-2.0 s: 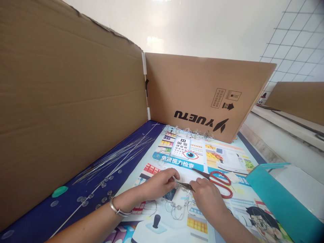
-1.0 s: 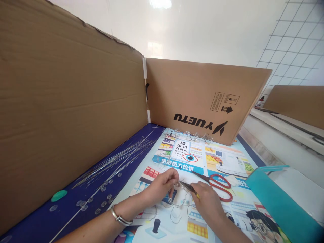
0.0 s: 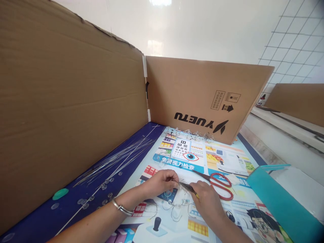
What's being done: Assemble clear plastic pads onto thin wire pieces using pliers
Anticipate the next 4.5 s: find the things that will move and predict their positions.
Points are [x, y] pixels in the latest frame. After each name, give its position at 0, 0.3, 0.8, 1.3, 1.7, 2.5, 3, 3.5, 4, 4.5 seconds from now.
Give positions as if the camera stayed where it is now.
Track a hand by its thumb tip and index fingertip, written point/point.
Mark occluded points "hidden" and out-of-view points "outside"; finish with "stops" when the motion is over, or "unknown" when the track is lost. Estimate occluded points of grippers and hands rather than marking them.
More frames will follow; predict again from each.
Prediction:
bent thin wire piece with clear pads: [179, 189] [178, 188] [178, 190] [179, 194] [179, 195] [179, 194] [179, 195] [180, 195] stops
right hand: [166, 189]/[161, 186] [166, 190]/[161, 186] [166, 191]/[160, 187] [170, 190]/[163, 188] [169, 189]/[163, 187] [170, 193]/[164, 190] stops

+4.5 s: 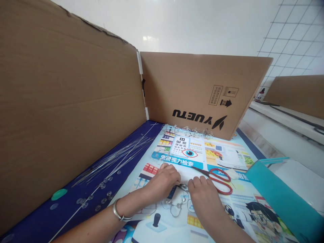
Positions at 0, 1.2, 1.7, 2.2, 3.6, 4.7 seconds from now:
yellow-handled needle-nose pliers: [186, 188] [185, 188] [187, 189] [194, 181] [187, 192] [187, 193]
right hand: [168, 188]/[164, 187] [168, 189]/[164, 187] [171, 188]/[166, 189] [174, 180]/[172, 184] [170, 193]/[165, 192] [171, 192]/[166, 193]

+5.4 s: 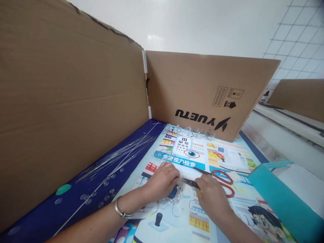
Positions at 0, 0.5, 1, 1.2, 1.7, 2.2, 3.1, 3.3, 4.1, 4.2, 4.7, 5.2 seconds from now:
yellow-handled needle-nose pliers: [194, 184] [183, 201] [178, 210] [179, 210] [182, 205] [183, 204] [186, 199] [192, 188] [196, 185] stops
bent thin wire piece with clear pads: [179, 187] [177, 184] [175, 183] [176, 181] [175, 179] [175, 184] [178, 182] [178, 183] [180, 185] stops
left hand: [148, 176]/[148, 180] [146, 174]/[148, 176] [143, 174]/[148, 176] [142, 174]/[147, 175] [147, 173]/[146, 171] [145, 176]/[146, 178] [146, 175]/[147, 176] [145, 175]/[148, 176] [145, 174]/[148, 176] [145, 174]/[147, 176] [147, 177]/[150, 179] [146, 173]/[147, 175]
right hand: [172, 185]/[169, 186] [163, 196]/[152, 185] [157, 203]/[149, 197] [158, 203]/[149, 198] [159, 203]/[151, 194] [160, 203]/[152, 195] [167, 201]/[154, 190] [169, 192]/[159, 176] [173, 187]/[167, 185] stops

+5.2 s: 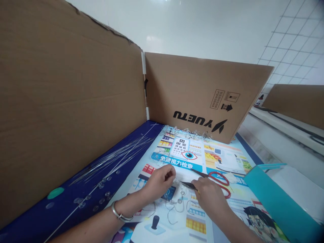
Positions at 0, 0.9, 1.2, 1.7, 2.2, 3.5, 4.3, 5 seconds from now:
yellow-handled needle-nose pliers: [193, 186] [192, 186] [192, 187] [187, 189] [187, 182] [189, 188] [190, 188] [187, 189]
left hand: [144, 175]/[145, 177] [146, 178]/[148, 180] [147, 178]/[150, 181] [145, 178]/[149, 178] [144, 175]/[150, 178] [143, 184]/[149, 179] [149, 181]/[149, 183] [146, 180]/[148, 185]

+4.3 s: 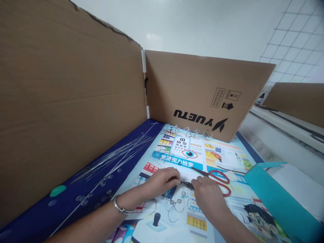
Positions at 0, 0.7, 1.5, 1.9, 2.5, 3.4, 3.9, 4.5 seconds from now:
yellow-handled needle-nose pliers: [190, 186] [188, 187] [189, 191] [187, 192] [186, 192] [186, 193] stops
bent thin wire piece with clear pads: [181, 188] [180, 189] [182, 193] [180, 194] stops
left hand: [149, 179]/[149, 181] [147, 178]/[149, 183] [151, 182]/[152, 187] [147, 184]/[148, 188] [145, 184]/[147, 188] [145, 183]/[145, 187] [142, 185]/[143, 190] [149, 188]/[145, 194]
right hand: [171, 185]/[166, 188] [171, 186]/[168, 188] [173, 191]/[169, 192] [172, 192]/[168, 193] [171, 192]/[166, 193] [171, 194]/[166, 193] [170, 193]/[165, 194] [168, 192]/[164, 194]

